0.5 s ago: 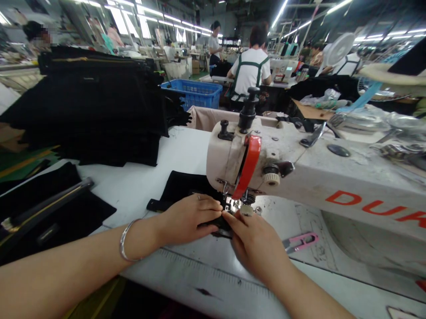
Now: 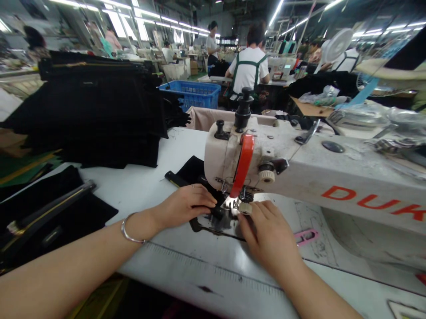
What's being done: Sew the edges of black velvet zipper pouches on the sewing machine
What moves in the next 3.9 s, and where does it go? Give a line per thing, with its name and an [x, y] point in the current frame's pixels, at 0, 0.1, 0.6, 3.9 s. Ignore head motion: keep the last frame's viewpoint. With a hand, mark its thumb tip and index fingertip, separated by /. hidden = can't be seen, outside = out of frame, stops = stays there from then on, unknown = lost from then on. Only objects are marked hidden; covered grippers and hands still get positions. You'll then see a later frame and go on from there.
black velvet zipper pouch: [55, 222] [55, 222] [55, 222] [26, 188]
left hand: [212, 210]/[218, 209] [214, 212]/[218, 212] [221, 209]/[223, 213] [14, 185]/[24, 168]
right hand: [242, 217]/[243, 218] [239, 218]/[247, 225] [235, 223]/[225, 217] [197, 267]/[181, 259]

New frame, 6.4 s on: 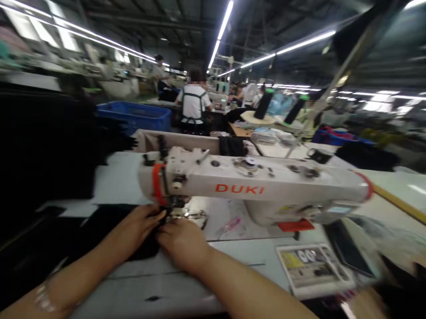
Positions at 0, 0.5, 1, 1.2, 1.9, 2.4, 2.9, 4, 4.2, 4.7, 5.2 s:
black velvet zipper pouch: [123, 229] [94, 252] [119, 229] [119, 229] [114, 233] [115, 231] [126, 230] [130, 221] [131, 221] [130, 210] [132, 199]
left hand: [160, 226]/[168, 218] [142, 241]/[158, 224] unknown
right hand: [163, 240]/[165, 236] [150, 259]/[145, 258] [168, 237]/[162, 235] [169, 242]/[162, 238] [168, 241]/[160, 239] [167, 244]/[158, 240] [201, 228]/[192, 227] [171, 252]/[164, 250] [172, 251]/[167, 249] [175, 249]/[167, 232] [175, 247]/[168, 231]

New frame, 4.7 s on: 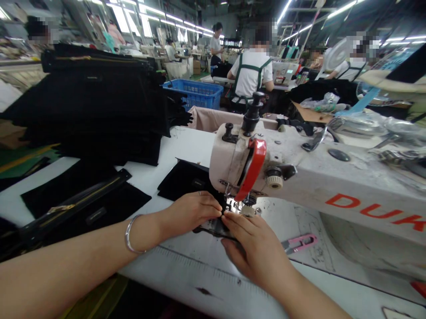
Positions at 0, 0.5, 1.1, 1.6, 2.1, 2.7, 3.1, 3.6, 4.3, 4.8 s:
black velvet zipper pouch: [188, 184] [190, 174] [190, 172] [190, 172] [188, 202] [187, 253] [196, 227] [194, 234] [194, 236] [198, 218]
left hand: [218, 217]/[223, 218] [221, 199]/[224, 200] [211, 194]/[227, 199] [213, 195]/[226, 200] unknown
right hand: [228, 241]/[221, 220] [228, 239]/[222, 218] [255, 203]/[258, 204] [254, 200]/[253, 199] [242, 220]/[237, 218] [232, 240]/[215, 230] [238, 243]/[221, 235] [215, 309]/[207, 304] [221, 316]/[212, 311] [222, 294]/[211, 284]

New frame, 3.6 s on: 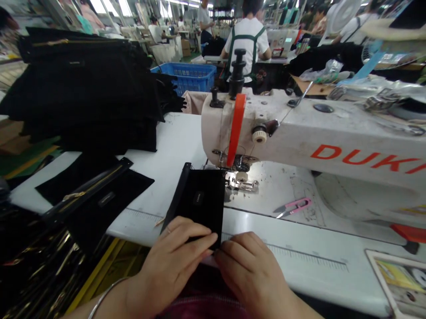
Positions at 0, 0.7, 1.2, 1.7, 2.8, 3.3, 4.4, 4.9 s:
black velvet zipper pouch: [196, 206] [197, 208] [199, 194] [201, 175] hidden [177, 180] [186, 177] [190, 166]
left hand: [201, 245]/[217, 237] [207, 256]/[219, 252] [204, 238]/[218, 237] [211, 210]/[221, 209] unknown
right hand: [220, 261]/[213, 259] [224, 264]/[217, 263] [225, 250]/[215, 243] [227, 224]/[219, 219] [228, 204]/[221, 196] [230, 205]/[221, 199] [235, 204]/[223, 190] [240, 192]/[241, 194]

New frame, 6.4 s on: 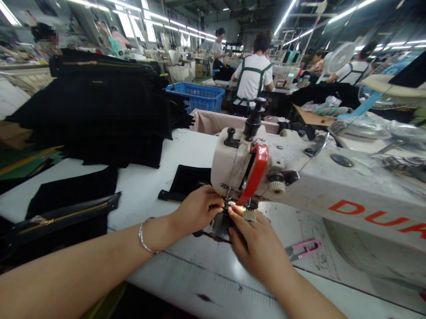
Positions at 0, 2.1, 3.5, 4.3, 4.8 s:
black velvet zipper pouch: [65, 226] [104, 237] outside outside outside
left hand: [221, 206]/[223, 209] [105, 225]/[106, 219] outside/[158, 279] outside/[157, 293] outside/[162, 303]
right hand: [235, 229]/[227, 211] [175, 282]/[163, 276] outside outside outside

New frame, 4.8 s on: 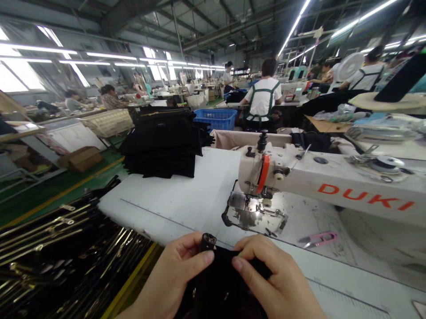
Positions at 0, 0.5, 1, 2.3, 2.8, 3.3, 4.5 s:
black velvet zipper pouch: [216, 284] [188, 253] [216, 205] [219, 203] [221, 204] [220, 202] [220, 197]
left hand: [216, 256]/[216, 251] [220, 229]/[216, 231] [245, 198]/[246, 199] [226, 215]/[236, 203] [242, 237]/[246, 229] [240, 218]/[245, 219] [240, 226]/[249, 223]
right hand: [238, 259]/[240, 269] [231, 270]/[211, 261] [250, 223]/[245, 221] [250, 227]/[245, 225] [269, 234]/[255, 231] [256, 228]/[256, 225] [251, 235]/[246, 233]

